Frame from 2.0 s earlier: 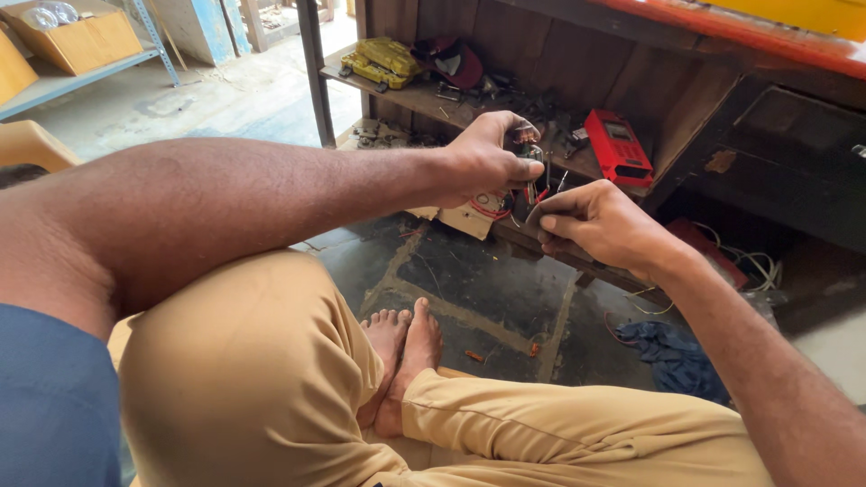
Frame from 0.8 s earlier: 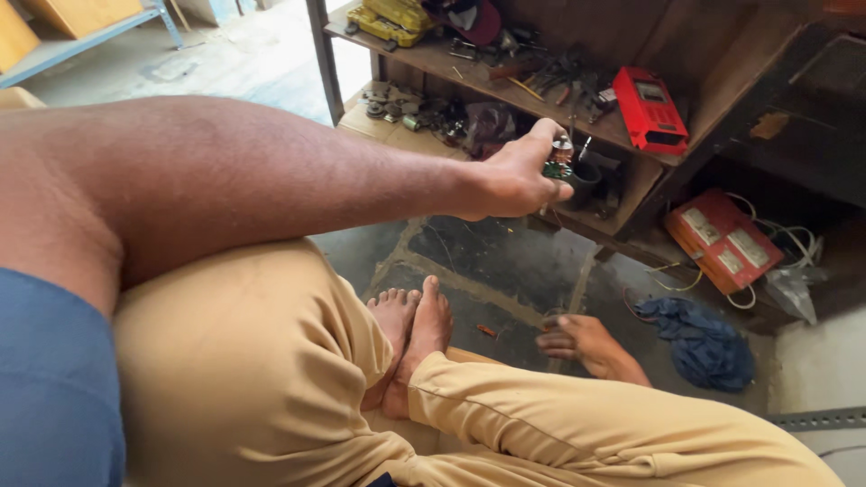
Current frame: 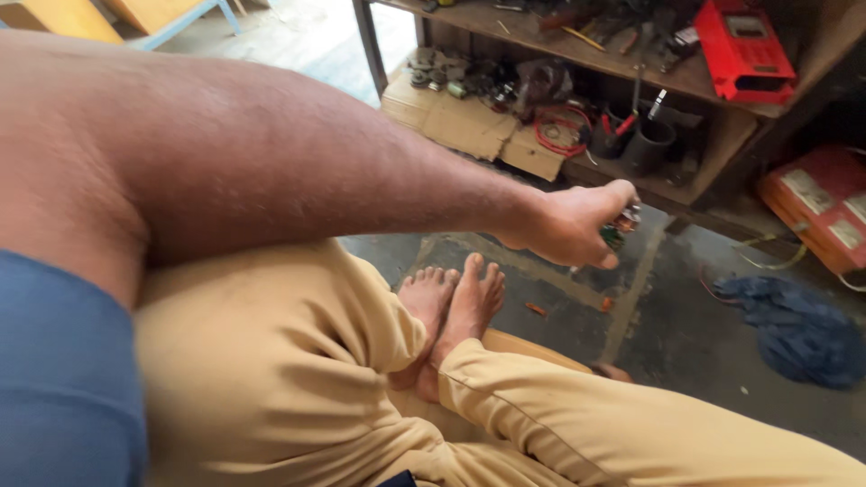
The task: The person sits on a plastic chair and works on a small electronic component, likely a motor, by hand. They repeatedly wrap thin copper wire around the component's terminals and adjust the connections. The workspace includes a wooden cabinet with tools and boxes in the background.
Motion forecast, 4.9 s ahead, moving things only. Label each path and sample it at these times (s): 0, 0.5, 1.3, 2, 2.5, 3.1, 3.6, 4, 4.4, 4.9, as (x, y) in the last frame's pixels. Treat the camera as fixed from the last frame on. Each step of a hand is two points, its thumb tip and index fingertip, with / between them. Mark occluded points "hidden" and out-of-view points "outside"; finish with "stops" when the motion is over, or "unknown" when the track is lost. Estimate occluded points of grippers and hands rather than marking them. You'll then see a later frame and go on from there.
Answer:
small motor armature: (618, 229) (609, 194) (599, 155) (581, 233) (592, 234) (593, 244) (592, 238) (587, 234) (555, 137) outside
left hand: (609, 262)/(626, 212) (548, 103)/(528, 64) (487, 331)/(492, 305) (593, 254)/(589, 230) (599, 246)/(585, 227) (599, 254)/(585, 235) (600, 250)/(589, 232) (597, 244)/(584, 225) (573, 140)/(553, 130) outside
right hand: (587, 362)/(583, 356) (571, 361)/(574, 337) (624, 349)/(617, 343) (601, 361)/(595, 358) (567, 368)/(576, 380) (580, 334)/(585, 333) (604, 347)/(612, 339) (620, 346)/(624, 332) (755, 255)/(761, 239) (595, 278)/(594, 251)

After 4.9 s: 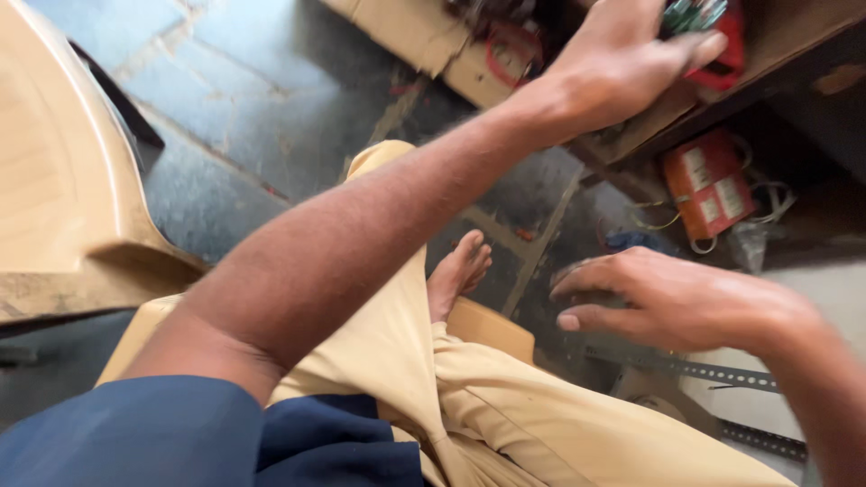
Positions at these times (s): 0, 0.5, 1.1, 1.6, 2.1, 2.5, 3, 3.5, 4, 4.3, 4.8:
small motor armature: (691, 14) outside outside outside outside outside outside outside outside outside outside
thin copper wire: hidden (551, 283) (679, 368) (759, 378) (692, 359) (728, 355) (731, 348) (720, 336) (732, 337) (730, 353) (733, 338)
left hand: (718, 45)/(698, 13) outside outside outside outside outside outside outside outside outside outside
right hand: (573, 316)/(567, 281) outside outside outside outside outside outside outside outside outside outside

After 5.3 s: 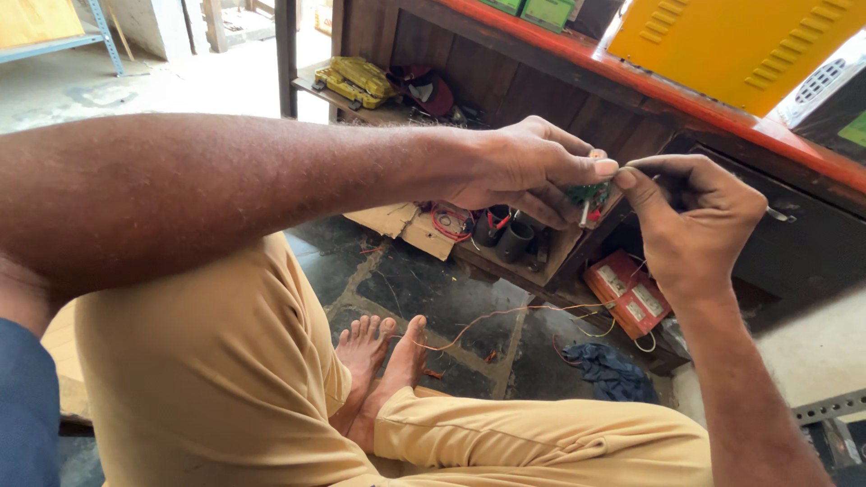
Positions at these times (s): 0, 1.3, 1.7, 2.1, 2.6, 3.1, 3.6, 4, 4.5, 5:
small motor armature: (590, 189) (619, 164) (604, 143) (573, 143) (590, 174) (596, 176) (588, 162) (600, 149) (607, 161) (607, 157)
thin copper wire: (568, 308) (581, 315) (578, 308) (561, 287) (573, 281) (584, 268) (571, 267) (583, 266) (577, 264) (567, 268)
left hand: (615, 170)/(611, 187) (595, 188)/(644, 146) (609, 136)/(616, 106) (593, 133)/(587, 125) (617, 148)/(603, 146) (617, 163)/(626, 142) (588, 195)/(617, 137) (602, 181)/(631, 130) (608, 197)/(643, 145) (607, 198)/(643, 145)
right hand: (621, 172)/(634, 177) (641, 174)/(652, 175) (601, 176)/(605, 174) (576, 194)/(580, 179) (624, 175)/(647, 168) (633, 166)/(644, 163) (608, 170)/(621, 168) (629, 162)/(636, 163) (625, 167)/(636, 178) (622, 176)/(619, 187)

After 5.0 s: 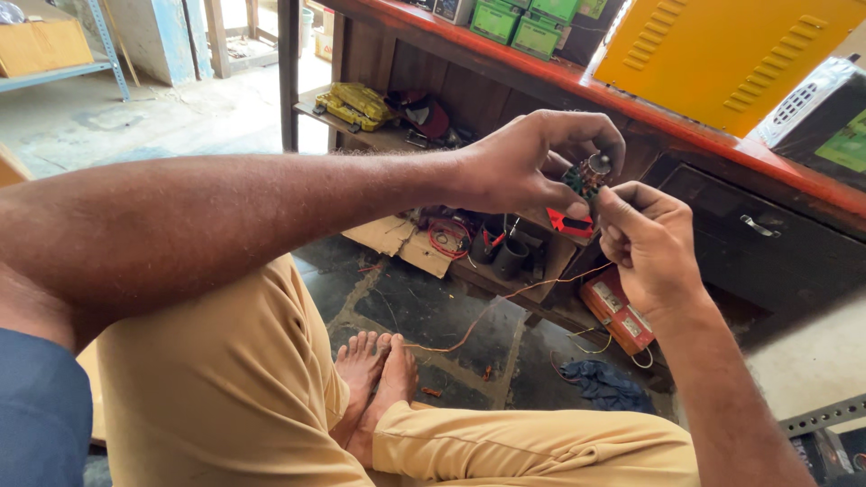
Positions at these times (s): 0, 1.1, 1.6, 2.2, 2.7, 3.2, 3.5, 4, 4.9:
small motor armature: (586, 177) (566, 157) (557, 156) (567, 197) (561, 193) (570, 174) (580, 170) (575, 175) (574, 149)
left hand: (588, 215)/(618, 166) (582, 136)/(571, 155) (581, 137)/(563, 141) (595, 160)/(589, 186) (589, 205)/(597, 187) (569, 205)/(588, 177) (573, 202)/(602, 162) (562, 205)/(611, 177) (581, 138)/(593, 126)
right hand: (603, 194)/(601, 204) (601, 204)/(586, 192) (573, 203)/(562, 195) (597, 191)/(606, 190) (591, 192)/(601, 191) (587, 184)/(595, 184) (602, 171)/(608, 176) (598, 181)/(605, 181) (595, 180)/(593, 171)

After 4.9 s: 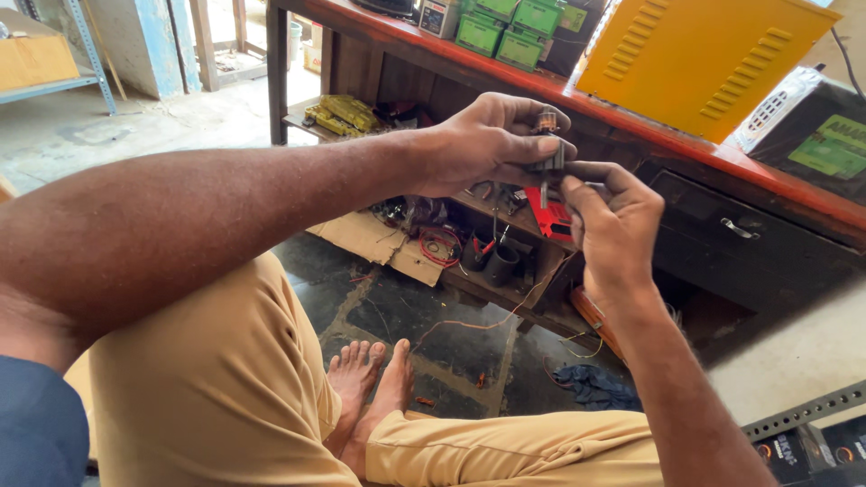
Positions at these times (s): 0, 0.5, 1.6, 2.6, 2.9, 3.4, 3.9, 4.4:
small motor armature: (547, 152) (540, 160) (552, 146) (529, 197) (543, 199) (548, 187) (545, 175) (553, 188)
thin copper wire: (539, 284) (541, 303) (532, 302) (533, 300) (543, 310) (547, 302) (542, 283) (537, 299)
left hand: (552, 141)/(565, 130) (550, 128)/(552, 153) (564, 156)/(566, 125) (563, 168)/(543, 199) (572, 163)/(552, 209) (556, 207)/(556, 184) (542, 204)/(566, 169) (535, 202)/(586, 179)
right hand: (568, 181)/(566, 172) (557, 191)/(555, 181) (556, 188)/(554, 176) (556, 197)/(562, 186) (577, 187)/(583, 178) (568, 194)/(585, 183) (568, 202)/(587, 185) (550, 216)/(581, 189)

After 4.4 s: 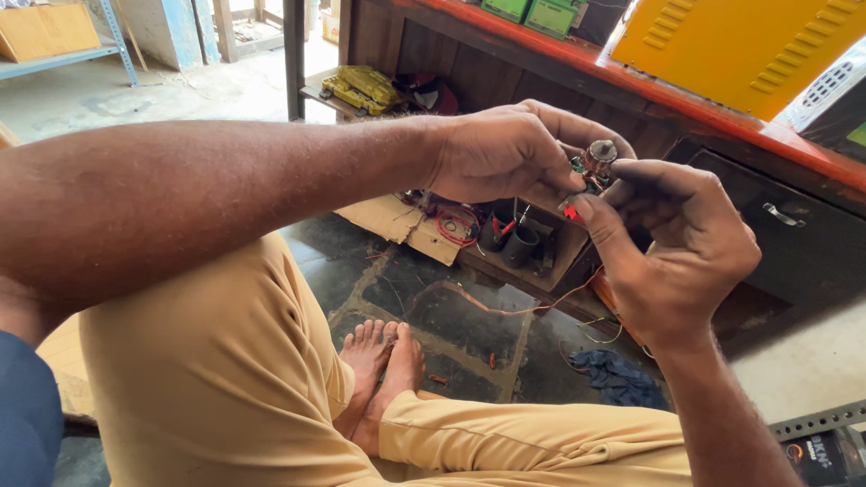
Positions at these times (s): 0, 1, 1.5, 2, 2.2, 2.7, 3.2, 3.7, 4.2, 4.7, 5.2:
small motor armature: (594, 168) (619, 158) (627, 156) (614, 161) (609, 166) (599, 171) (602, 167) (604, 163) (616, 158) (609, 160) (608, 160)
thin copper wire: (568, 294) (582, 322) (596, 319) (596, 319) (597, 319) (593, 322) (597, 320) (598, 315) (595, 303) (584, 294) (586, 291)
left hand: (572, 183)/(634, 158) (591, 177)/(659, 148) (602, 183)/(673, 139) (584, 186)/(664, 144) (572, 188)/(649, 156) (572, 179)/(640, 165) (578, 168)/(634, 146) (593, 191)/(626, 150) (615, 152)/(655, 137) (595, 176)/(647, 137) (593, 183)/(647, 143)
right hand: (590, 200)/(630, 169) (646, 185)/(662, 183) (664, 170)/(675, 168) (651, 176)/(666, 174) (641, 174)/(663, 175) (640, 180)/(648, 178) (645, 177)/(657, 176) (655, 176)/(667, 178) (644, 177)/(658, 180) (650, 181)/(663, 192) (646, 184)/(661, 189)

